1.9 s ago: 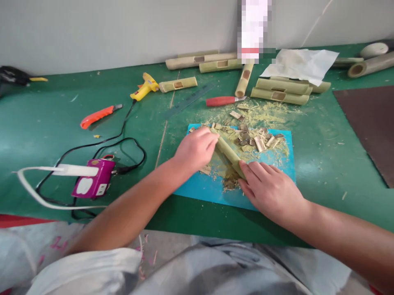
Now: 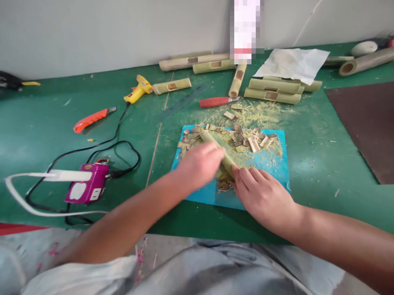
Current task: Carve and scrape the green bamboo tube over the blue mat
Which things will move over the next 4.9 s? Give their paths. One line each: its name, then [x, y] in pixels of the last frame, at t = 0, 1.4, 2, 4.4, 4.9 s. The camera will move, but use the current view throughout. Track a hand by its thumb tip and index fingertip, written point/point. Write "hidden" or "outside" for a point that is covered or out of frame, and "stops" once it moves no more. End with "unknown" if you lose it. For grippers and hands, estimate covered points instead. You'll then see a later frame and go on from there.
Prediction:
green bamboo tube: [222, 156] [221, 156] [224, 158] [232, 166] [232, 166]
left hand: [220, 153]/[222, 153] [221, 151]/[224, 149] [201, 129]/[213, 136] unknown

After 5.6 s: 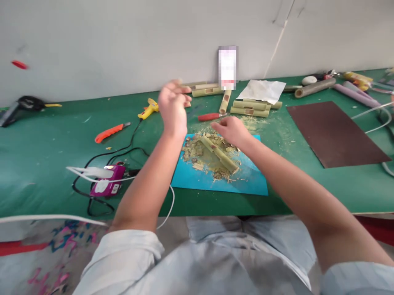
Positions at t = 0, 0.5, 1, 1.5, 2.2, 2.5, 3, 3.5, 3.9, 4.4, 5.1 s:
green bamboo tube: [219, 154] [220, 152] [217, 152] [216, 151] [220, 146] [220, 148] [218, 147] [220, 150] stops
left hand: [180, 86]/[178, 81] [214, 148]/[214, 142] [207, 146]/[211, 146] [206, 145]/[208, 144] [199, 140]/[201, 138] [202, 144]/[204, 142] [205, 143]/[208, 142] [207, 143]/[210, 141] [213, 148]/[215, 148] [213, 149]/[215, 148] [210, 144]/[213, 136]
right hand: [212, 123]/[218, 134] [223, 162]/[228, 156] [224, 164]/[229, 166] [224, 165]/[229, 166] [239, 156]/[239, 152] [236, 156]/[237, 149] [228, 156]/[230, 155] [231, 161]/[235, 160] stops

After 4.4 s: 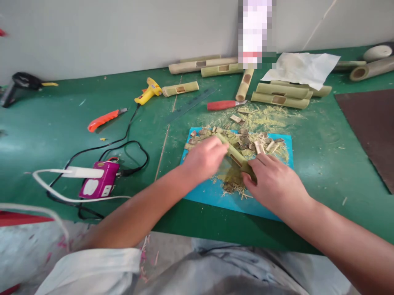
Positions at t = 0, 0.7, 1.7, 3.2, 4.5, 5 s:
left hand: [227, 152]/[229, 150] [223, 145]/[228, 135] [216, 143]/[224, 130] [221, 143]/[225, 141] [227, 152]/[230, 149] [225, 148]/[227, 143]

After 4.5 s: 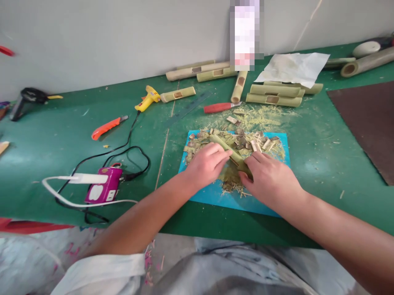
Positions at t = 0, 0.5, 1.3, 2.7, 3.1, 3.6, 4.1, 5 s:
left hand: [224, 151]/[227, 148] [222, 148]/[224, 143] [226, 151]/[228, 150] [210, 139]/[212, 139] [212, 140]/[215, 138] [214, 144]/[216, 143] [216, 146]/[218, 146] [229, 160]/[232, 158]

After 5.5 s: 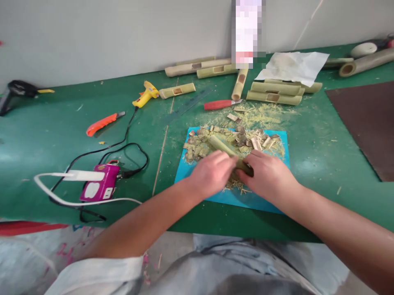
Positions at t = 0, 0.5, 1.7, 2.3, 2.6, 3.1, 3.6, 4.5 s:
left hand: [232, 162]/[235, 159] [223, 150]/[226, 146] [230, 156]/[233, 153] [228, 154]/[232, 152] [228, 153]/[230, 150] [229, 153]/[231, 151] [228, 151]/[230, 150] [233, 162]/[236, 159]

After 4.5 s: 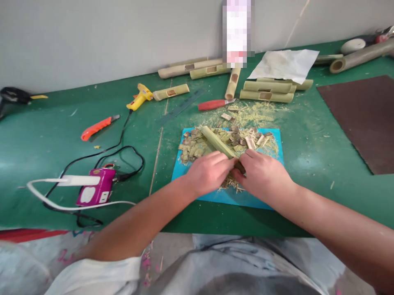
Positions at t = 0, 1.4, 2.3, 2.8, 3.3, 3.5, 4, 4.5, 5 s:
left hand: [229, 159]/[232, 157] [223, 149]/[226, 147] [211, 136]/[216, 136] [210, 136]/[217, 133] [210, 138]/[210, 137] [209, 136]/[211, 136] [221, 147]/[223, 146] [224, 156]/[230, 153] [229, 158]/[232, 155]

